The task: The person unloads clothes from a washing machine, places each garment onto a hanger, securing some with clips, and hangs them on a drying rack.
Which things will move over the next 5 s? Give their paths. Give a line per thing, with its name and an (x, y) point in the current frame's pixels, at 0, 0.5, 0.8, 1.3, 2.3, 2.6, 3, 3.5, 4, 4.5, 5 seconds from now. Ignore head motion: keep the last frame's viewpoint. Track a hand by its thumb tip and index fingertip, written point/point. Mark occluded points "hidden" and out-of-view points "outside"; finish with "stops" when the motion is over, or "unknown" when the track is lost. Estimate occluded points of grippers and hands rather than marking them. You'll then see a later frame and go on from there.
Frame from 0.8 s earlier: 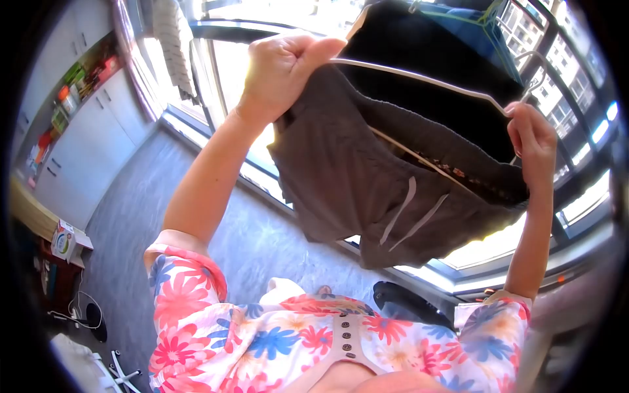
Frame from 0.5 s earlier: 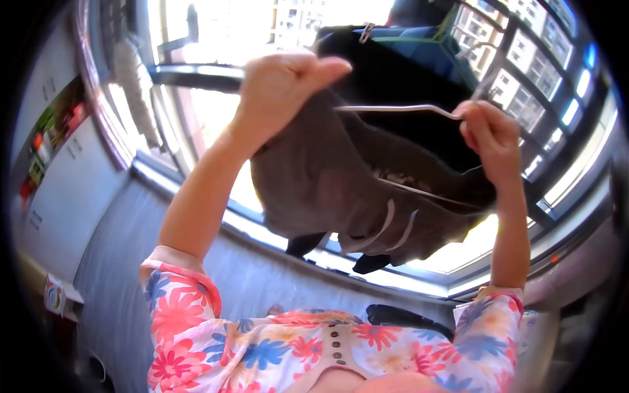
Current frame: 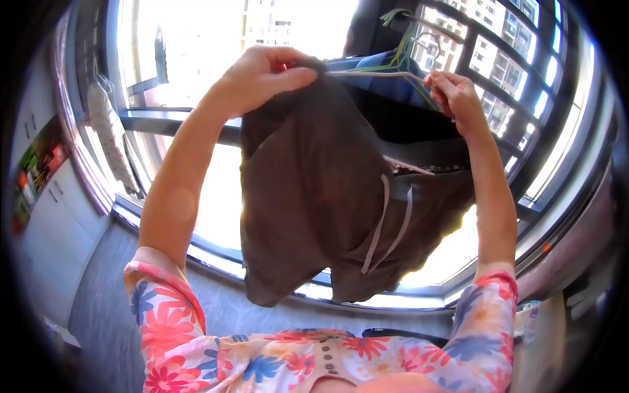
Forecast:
dark brown drawstring shorts: (339, 196) (354, 160) (349, 151) (356, 164) (361, 164) (366, 167) (364, 178) (373, 173) (381, 174) (381, 190) (364, 179)
pale pink metal hanger: (413, 79) (413, 45) (398, 40) (396, 110) hidden hidden hidden hidden hidden (437, 88) (437, 88)
left hand: (312, 75)/(310, 66) (321, 27)/(317, 27) (301, 32)/(293, 32) (287, 49)/(283, 41) (360, 108)/(370, 101) (352, 109)/(363, 101) (397, 136)/(379, 123) (401, 112)/(393, 112) (368, 89)/(360, 90) (404, 165)/(405, 168) (323, 98)/(331, 88)
right hand: (433, 70)/(427, 86) (430, 44)/(426, 54) (412, 36)/(407, 45) (443, 110)/(438, 115) (444, 116)/(441, 128) (461, 185)/(459, 194) (421, 160)/(420, 160) (411, 128)/(411, 114) (461, 114)/(459, 110) (419, 135)/(416, 145) (381, 127)/(378, 132)

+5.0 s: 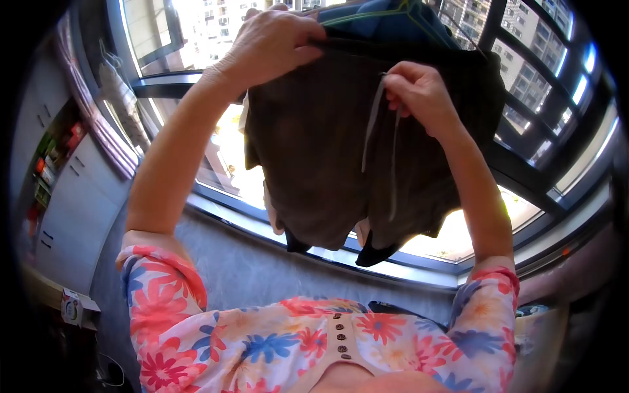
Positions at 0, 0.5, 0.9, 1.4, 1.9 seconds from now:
dark brown drawstring shorts: (364, 142) (365, 150) (364, 137) (376, 142) (370, 129)
pale pink metal hanger: (457, 31) (457, 31) (457, 31) (442, 33) (443, 25)
left hand: (311, 46)/(322, 35) (262, 59)/(270, 52) (265, 26)/(268, 22) (283, 35)/(291, 34) (315, 1)/outside
right hand: (388, 81)/(384, 87) (424, 54)/(417, 57) (418, 44)/(413, 48) (436, 8)/(441, 15) (436, 8)/(436, 21)

